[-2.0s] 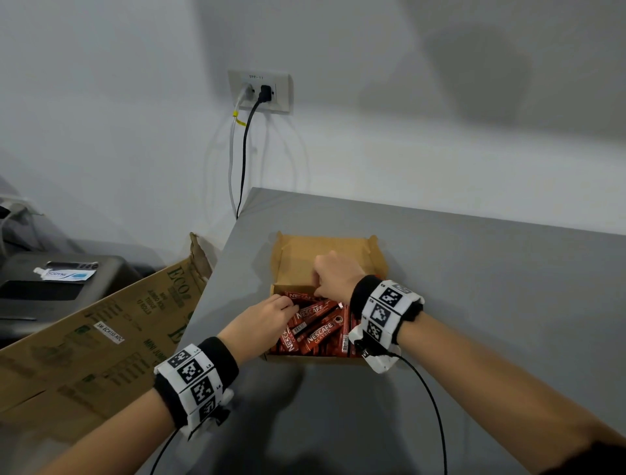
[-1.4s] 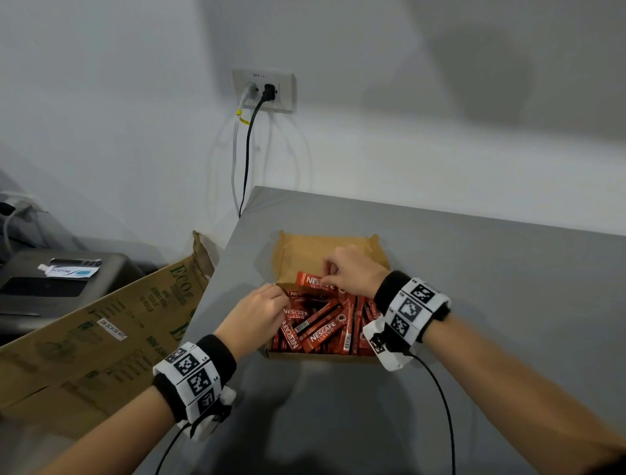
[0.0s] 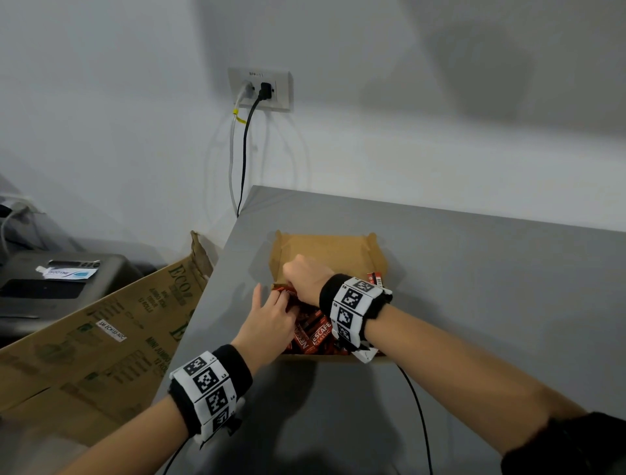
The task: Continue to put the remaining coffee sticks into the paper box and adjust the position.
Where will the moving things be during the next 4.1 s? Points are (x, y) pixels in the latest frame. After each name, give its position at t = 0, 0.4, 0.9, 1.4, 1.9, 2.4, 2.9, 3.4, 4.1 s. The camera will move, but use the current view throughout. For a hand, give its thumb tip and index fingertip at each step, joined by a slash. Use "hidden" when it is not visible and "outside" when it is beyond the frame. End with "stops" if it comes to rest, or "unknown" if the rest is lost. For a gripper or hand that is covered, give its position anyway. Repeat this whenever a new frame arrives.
red Nescafe coffee stick: (321, 333) (321, 333) (321, 333) (321, 333) (321, 333) (321, 333) (314, 323) (314, 322) (313, 283)
left hand: (275, 347)/(276, 326) (288, 326)/(297, 303) (273, 350)/(277, 335) (278, 344)/(277, 328) (284, 342)/(279, 322) (294, 337)/(286, 322) (301, 338)/(290, 317) (305, 344)/(293, 318) (304, 343)/(300, 298)
right hand: (296, 276)/(292, 277) (300, 287)/(293, 291) (293, 281)/(288, 283) (301, 285)/(293, 281) (299, 282)/(293, 285) (300, 305)/(299, 301) (316, 288)/(308, 288) (311, 297)/(320, 284) (332, 269)/(321, 262)

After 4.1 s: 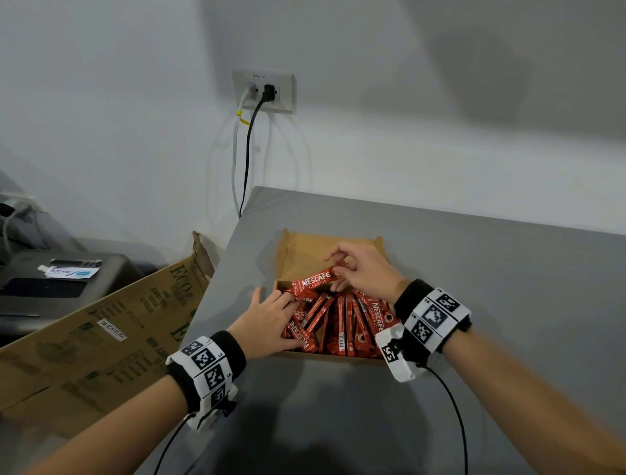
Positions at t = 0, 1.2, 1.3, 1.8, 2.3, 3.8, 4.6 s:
red Nescafe coffee stick: (316, 281) (295, 294) (296, 294) hidden hidden hidden hidden
left hand: (306, 343)/(301, 298) (307, 338)/(291, 325) (307, 338)/(293, 321) (309, 337)/(299, 309) (310, 335)/(301, 304) (304, 332)/(304, 304) (308, 327)/(298, 316)
right hand: (334, 269)/(323, 262) (310, 289)/(305, 293) (312, 286)/(307, 290) (317, 295)/(315, 291) (313, 302)/(317, 285) (309, 304)/(309, 301) (343, 269)/(340, 278)

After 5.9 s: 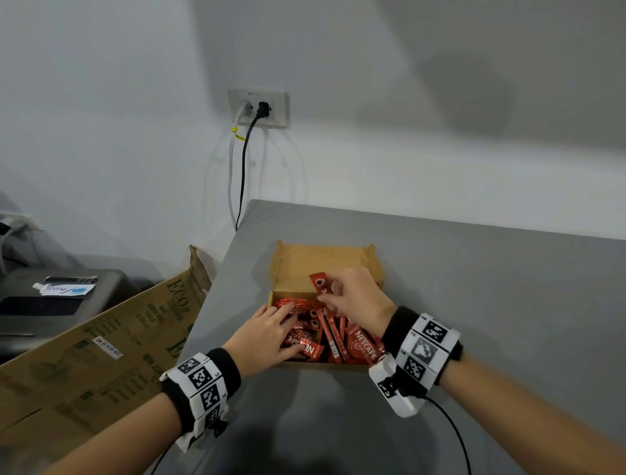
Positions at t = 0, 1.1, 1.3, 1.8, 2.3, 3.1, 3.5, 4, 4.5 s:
red Nescafe coffee stick: (322, 286) (291, 309) hidden hidden hidden hidden hidden hidden hidden
red Nescafe coffee stick: (305, 345) (305, 345) (305, 345) (305, 345) (294, 343) (305, 295) (293, 302) (286, 306) hidden
left hand: (307, 336)/(294, 333) (302, 346)/(280, 341) (291, 318)/(289, 319) (280, 303)/(282, 304) (279, 304)/(280, 305) (284, 304)/(281, 304) (282, 309)/(281, 307) (286, 303)/(286, 303) (272, 302)/(270, 311)
right hand: (315, 297)/(318, 295) (302, 300)/(299, 301) (302, 298)/(300, 298) (300, 315)/(300, 312) (288, 331)/(295, 323) (302, 308)/(306, 303) (300, 305)/(296, 301) (303, 302)/(296, 299) (274, 319)/(283, 311)

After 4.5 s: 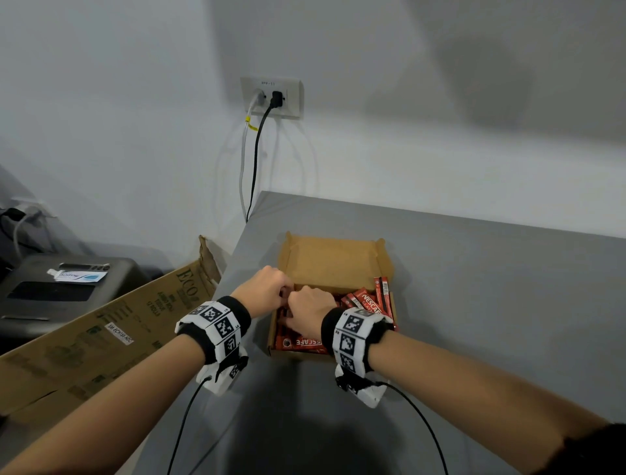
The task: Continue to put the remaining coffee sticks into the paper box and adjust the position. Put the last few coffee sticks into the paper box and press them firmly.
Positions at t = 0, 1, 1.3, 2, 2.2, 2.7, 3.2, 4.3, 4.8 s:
red Nescafe coffee stick: hidden (317, 289) (354, 299) (369, 304) (369, 304) hidden hidden hidden hidden
red Nescafe coffee stick: hidden (292, 325) (292, 325) (305, 311) (309, 306) (319, 295) (291, 296) hidden hidden
red Nescafe coffee stick: (302, 343) (302, 343) (302, 343) (302, 343) (302, 343) (302, 343) (302, 343) (302, 343) (307, 305)
left hand: (282, 294)/(281, 304) (290, 300)/(288, 300) (294, 302)/(291, 299) (285, 297)/(289, 299) (286, 297)/(287, 301) (289, 298)/(291, 298) (285, 297)/(282, 299) (287, 300)/(283, 301) (289, 302)/(287, 303)
right hand: (285, 312)/(294, 304) (316, 302)/(320, 294) (351, 305)/(350, 294) (299, 320)/(295, 311) (302, 321)/(299, 311) (318, 303)/(319, 283) (305, 298)/(286, 287) (298, 303)/(296, 299) (309, 313)/(307, 315)

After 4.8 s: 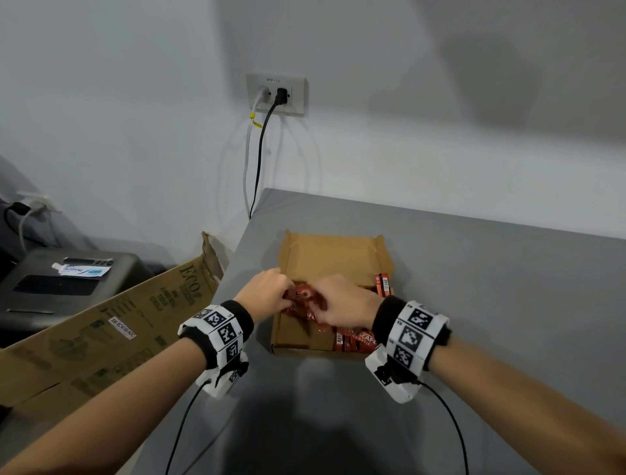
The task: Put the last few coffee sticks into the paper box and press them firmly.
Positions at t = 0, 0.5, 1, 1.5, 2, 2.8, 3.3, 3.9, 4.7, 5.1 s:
red Nescafe coffee stick: (310, 302) (297, 307) (294, 312) (307, 316) (306, 315) (306, 317) (306, 318) hidden hidden hidden
red Nescafe coffee stick: hidden hidden hidden (344, 305) (330, 284) (322, 293) (321, 291) (293, 311) hidden hidden
stack of red coffee sticks: hidden hidden hidden (307, 300) (307, 301) (304, 302) (302, 301) (293, 302) (304, 305) (302, 302)
left hand: (291, 299)/(289, 299) (292, 300)/(291, 302) (291, 303)/(286, 305) (299, 308)/(296, 297) (298, 308)/(296, 296) (299, 308)/(295, 297) (298, 307)/(294, 298) (290, 306)/(286, 305) (298, 309)/(295, 292) (299, 307)/(294, 294)
right hand: (311, 310)/(310, 312) (297, 304)/(295, 303) (305, 302)/(302, 299) (346, 291)/(326, 287) (326, 282)/(323, 276) (324, 299)/(330, 289) (317, 295)/(316, 248) (298, 316)/(300, 315) (325, 315)/(323, 312) (326, 306)/(320, 303)

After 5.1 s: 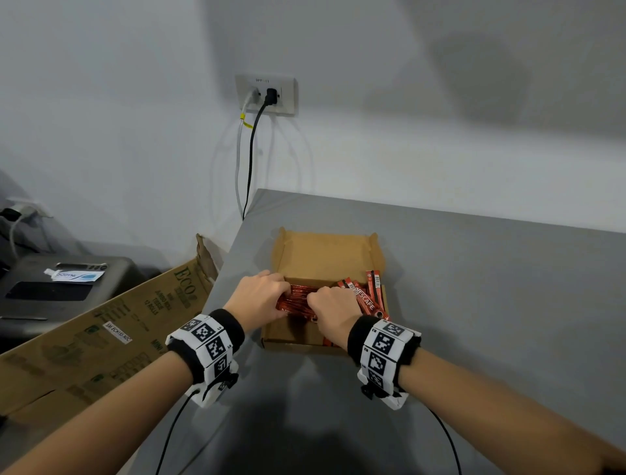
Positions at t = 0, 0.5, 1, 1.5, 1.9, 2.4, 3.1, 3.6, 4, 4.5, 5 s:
stack of red coffee sticks: (296, 302) (303, 303) (304, 304) (300, 297) (302, 295) (293, 302) (303, 310) (303, 312) (289, 314) (296, 296) (295, 300)
pair of red coffee sticks: hidden hidden hidden (299, 317) (299, 317) (298, 285) (301, 291) (300, 285) (300, 300) (295, 315) (295, 313)
right hand: (320, 305)/(313, 301) (350, 267)/(352, 273) (351, 343)/(365, 325) (355, 321)/(363, 317) (313, 295)/(313, 291) (294, 289)/(301, 289) (302, 303)/(303, 294) (299, 290)/(287, 276) (288, 307)/(283, 302) (298, 312)/(304, 306) (293, 321)/(302, 301)

